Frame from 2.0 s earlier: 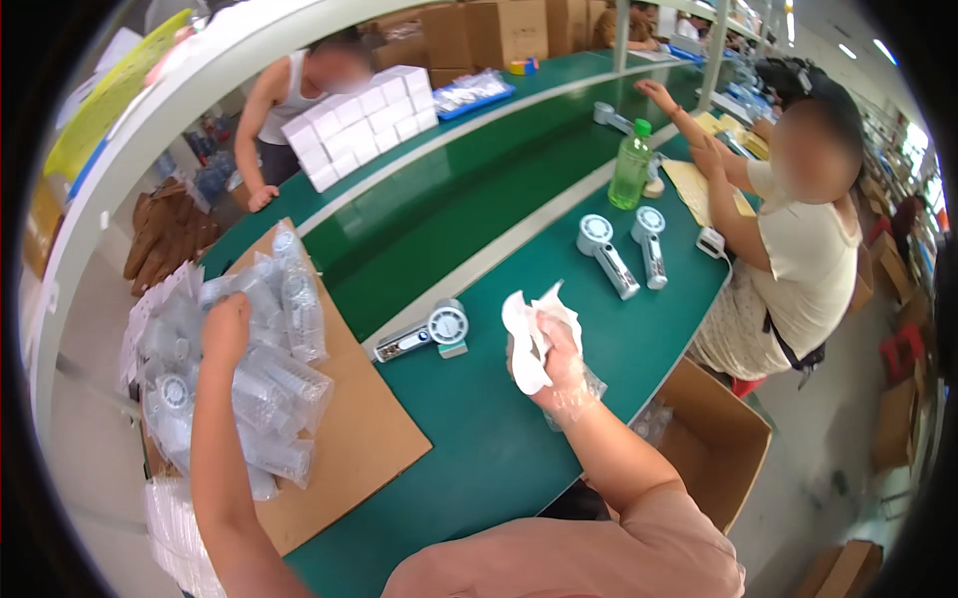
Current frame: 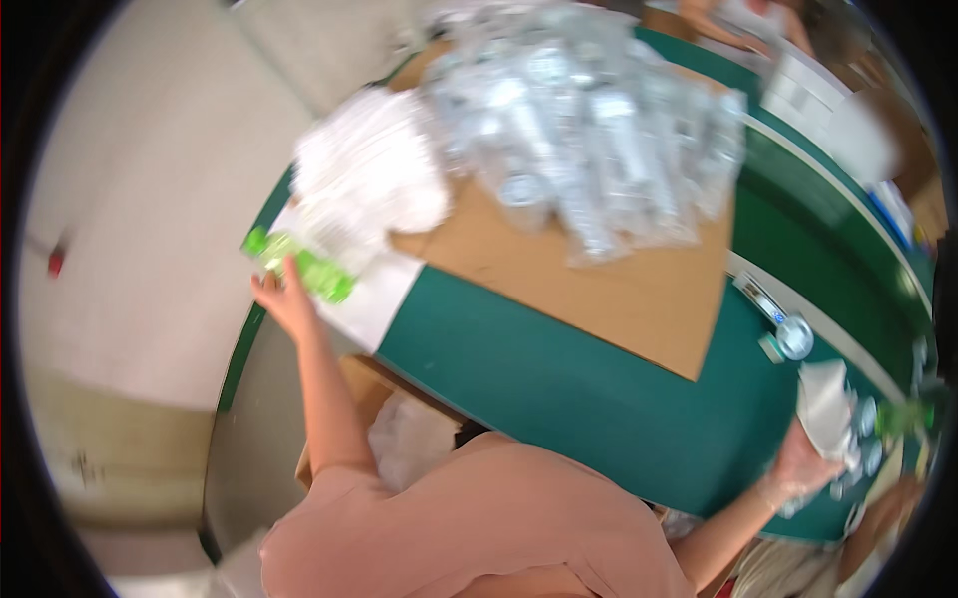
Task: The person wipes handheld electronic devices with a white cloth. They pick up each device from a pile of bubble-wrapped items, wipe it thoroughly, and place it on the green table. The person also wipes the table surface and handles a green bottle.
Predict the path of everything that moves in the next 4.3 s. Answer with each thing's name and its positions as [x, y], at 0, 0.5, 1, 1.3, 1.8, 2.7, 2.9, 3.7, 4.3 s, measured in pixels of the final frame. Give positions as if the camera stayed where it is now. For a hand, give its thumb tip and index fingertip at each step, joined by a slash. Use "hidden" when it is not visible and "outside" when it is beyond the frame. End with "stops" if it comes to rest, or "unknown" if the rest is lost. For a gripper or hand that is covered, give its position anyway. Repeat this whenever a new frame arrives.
white cloth: [823, 407] [807, 399] [785, 387] [774, 385] [778, 382] [775, 397] [776, 399] [786, 413] [782, 402]
green plastic bottle: [302, 266] [414, 259] [739, 457] [730, 454] [734, 454] hidden hidden [290, 254] [288, 261]
left hand: [292, 258]/[263, 264] [430, 291]/[450, 228] [711, 391]/[704, 441] [703, 393]/[696, 443] [694, 416]/[688, 416] [439, 234]/[397, 211] [415, 229]/[370, 214] [343, 251]/[317, 236] [349, 129]/[323, 125]
right hand: [856, 441]/[849, 401] [841, 436]/[838, 382] [792, 385]/[785, 363] [779, 382]/[765, 372] [789, 382]/[779, 371] [804, 400]/[801, 385] [804, 401]/[801, 386] [817, 415]/[810, 394] [811, 403]/[806, 382]

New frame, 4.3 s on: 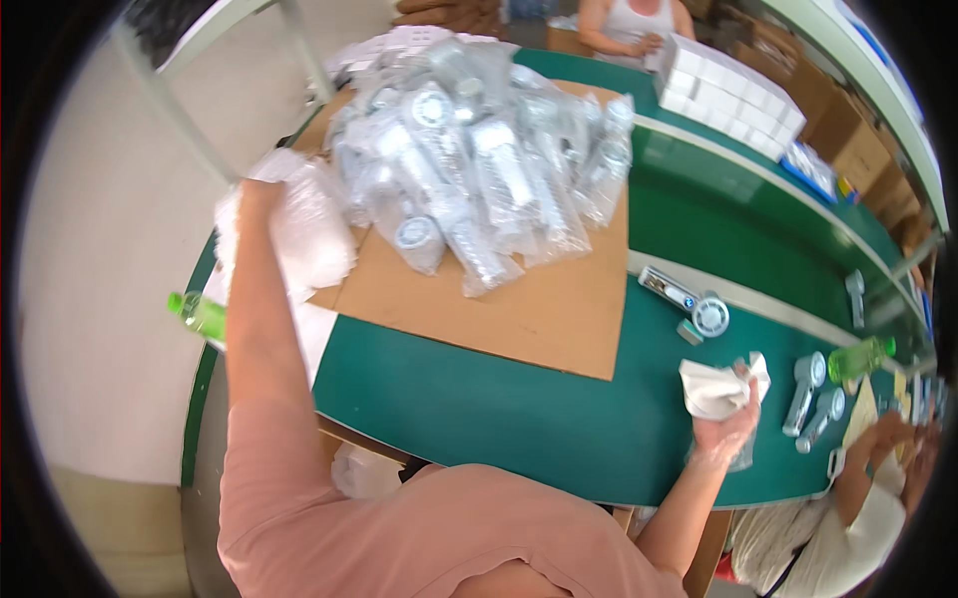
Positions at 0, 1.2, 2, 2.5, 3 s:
white cloth: [720, 387] [734, 396] [735, 404] stops
stack of bubble-wrap bags: [296, 221] [359, 195] [337, 183] stops
left hand: [282, 185]/[259, 182] [301, 157]/[303, 157] [306, 225]/[292, 222] [322, 245]/[324, 249] [287, 220]/[288, 216]
right hand: [752, 381]/[742, 363] [766, 391]/[756, 373] stops

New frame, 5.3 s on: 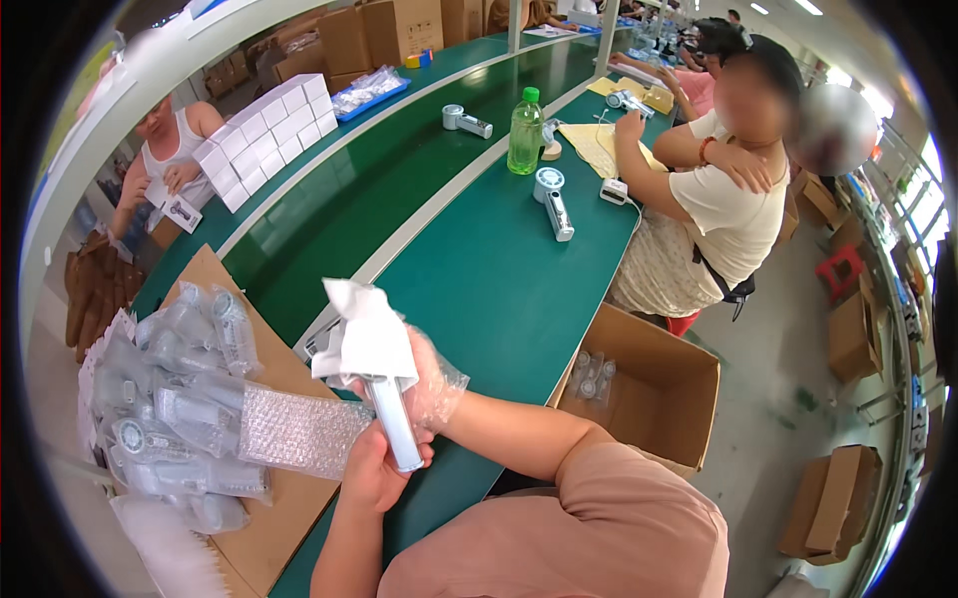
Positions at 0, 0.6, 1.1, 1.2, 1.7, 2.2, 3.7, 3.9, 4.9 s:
white cloth: [364, 335] [346, 394] [350, 411] [353, 398] [366, 403] [404, 358] [427, 426] [428, 430] [374, 445]
light blue handheld fan: [385, 396] [358, 423] [349, 435] [352, 431] [345, 435] [343, 385] [392, 366] [388, 374] [321, 388]
bubble-wrap bag: [304, 431] [291, 433] [283, 428] [282, 429] [286, 431] [288, 432] [281, 420] [282, 418] [248, 337]
left hand: [367, 429]/[403, 417] [387, 441]/[373, 426] [364, 450]/[356, 434] [361, 451]/[353, 433] [358, 465]/[350, 444] [369, 423]/[373, 420] [350, 439]/[336, 434] [335, 431]/[332, 428] [324, 436]/[312, 426]
right hand: [388, 305]/[355, 315] [346, 369]/[338, 339] [342, 378]/[333, 367] [346, 351]/[342, 361] [345, 358]/[343, 369] [350, 370]/[338, 381] [412, 416]/[406, 399] [410, 425]/[407, 402] [352, 426]/[347, 410]

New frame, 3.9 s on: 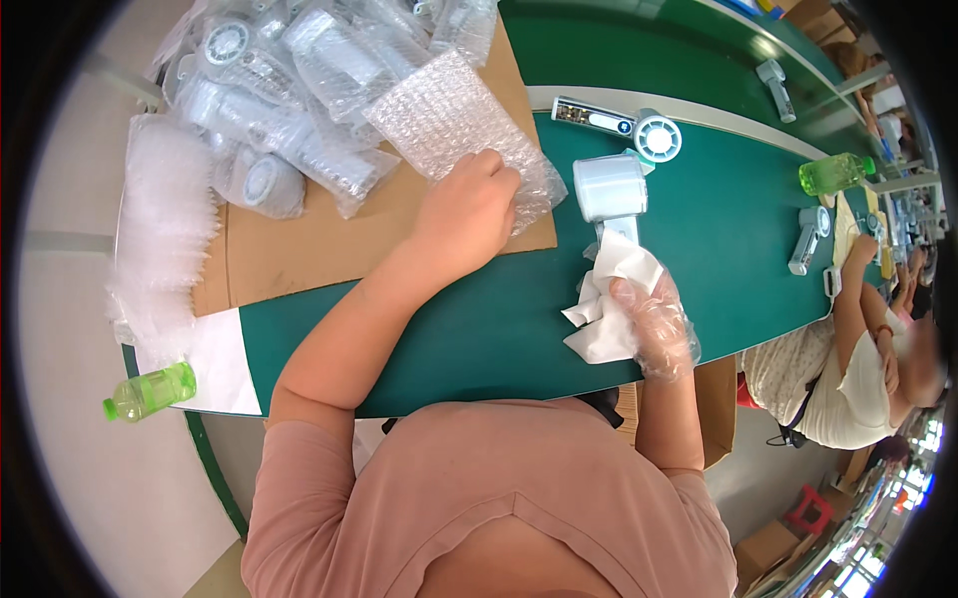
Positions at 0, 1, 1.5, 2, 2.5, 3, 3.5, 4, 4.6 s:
white cloth: [612, 298] [555, 259] [516, 253] [556, 259] [491, 355] [667, 239] [652, 229] [698, 181] [633, 175]
light blue handheld fan: [614, 206] [564, 155] [514, 146] [547, 162] [471, 235] [439, 122] outside hidden hidden
bubble-wrap bag: [461, 136] [541, 32] [507, 72] [527, 116] [451, 224] [422, 100] outside hidden hidden
left hand: [508, 200]/[508, 194] [527, 203]/[534, 184] [499, 192]/[505, 181] [476, 166]/[483, 156] [397, 186]/[404, 203] [362, 8]/[371, 5] outside/[233, 7] [646, 224]/[638, 198] [620, 144]/[621, 128]
right hand: [613, 280]/[609, 249] [567, 224]/[554, 197] [538, 192]/[503, 197] [536, 259]/[526, 210] [520, 347]/[533, 319] [694, 190]/[668, 176] [694, 179]/[660, 171] [752, 200]/[731, 156] [733, 191]/[658, 146]

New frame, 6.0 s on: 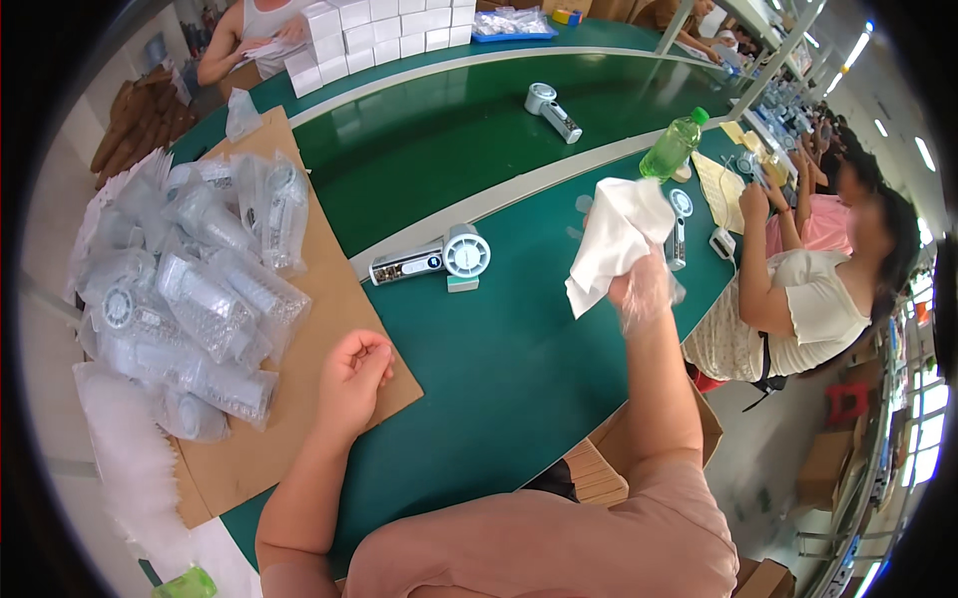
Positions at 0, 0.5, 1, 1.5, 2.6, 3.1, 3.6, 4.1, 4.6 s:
white cloth: [617, 236] [551, 153] [561, 168] [463, 437] [342, 383] [343, 372] [427, 305] [398, 313] [383, 375]
light blue handheld fan: [551, 111] [541, 105] [517, 104] [307, 381] [337, 422] [344, 411] [371, 320] [413, 306] [354, 305]
left hand: [387, 348]/[390, 347] [390, 365]/[390, 359] [389, 362]/[390, 347] [337, 399]/[326, 371] [357, 433]/[333, 400] [347, 426]/[325, 391] [393, 373]/[360, 344] [412, 395]/[378, 380] [240, 437]/[236, 433]
right hand: [622, 208]/[601, 196] [549, 133]/[553, 133] [575, 150]/[553, 133] [468, 405]/[448, 389] [347, 382]/[338, 350] [336, 365]/[337, 339] [434, 269]/[384, 263] [411, 291]/[393, 279] [376, 382]/[364, 338]

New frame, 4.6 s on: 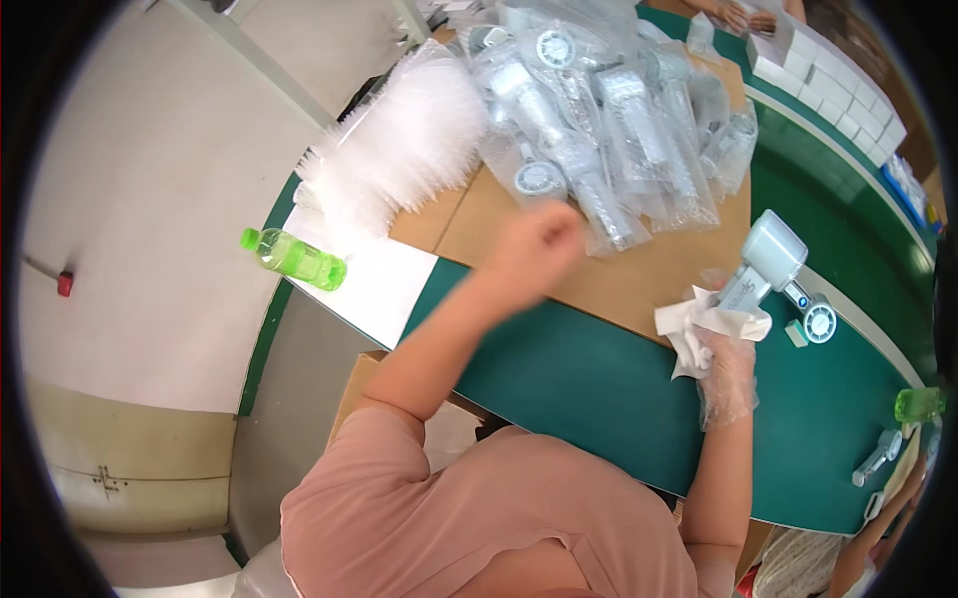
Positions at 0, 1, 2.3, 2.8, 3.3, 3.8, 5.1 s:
white cloth: [704, 326] [725, 392] [707, 381] [727, 387] [729, 380] [715, 382] [714, 370]
light blue handheld fan: [760, 269] [772, 321] hidden [743, 302] [749, 297] [733, 298] [740, 301]
bubble-wrap bag: hidden [571, 142] [716, 228] [769, 224] [750, 262] [738, 260] [742, 263]
left hand: [580, 237]/[578, 232] [591, 211]/[589, 203] [720, 312]/[718, 310] [723, 286]/[727, 267] [725, 320]/[723, 299] [729, 333]/[728, 301] [714, 315]/[723, 306]
right hand: [698, 325]/[716, 290] [729, 383]/[736, 354] [718, 353]/[707, 344] [758, 362]/[733, 343] [759, 356]/[735, 339] [742, 357]/[721, 340] [724, 349]/[704, 334]

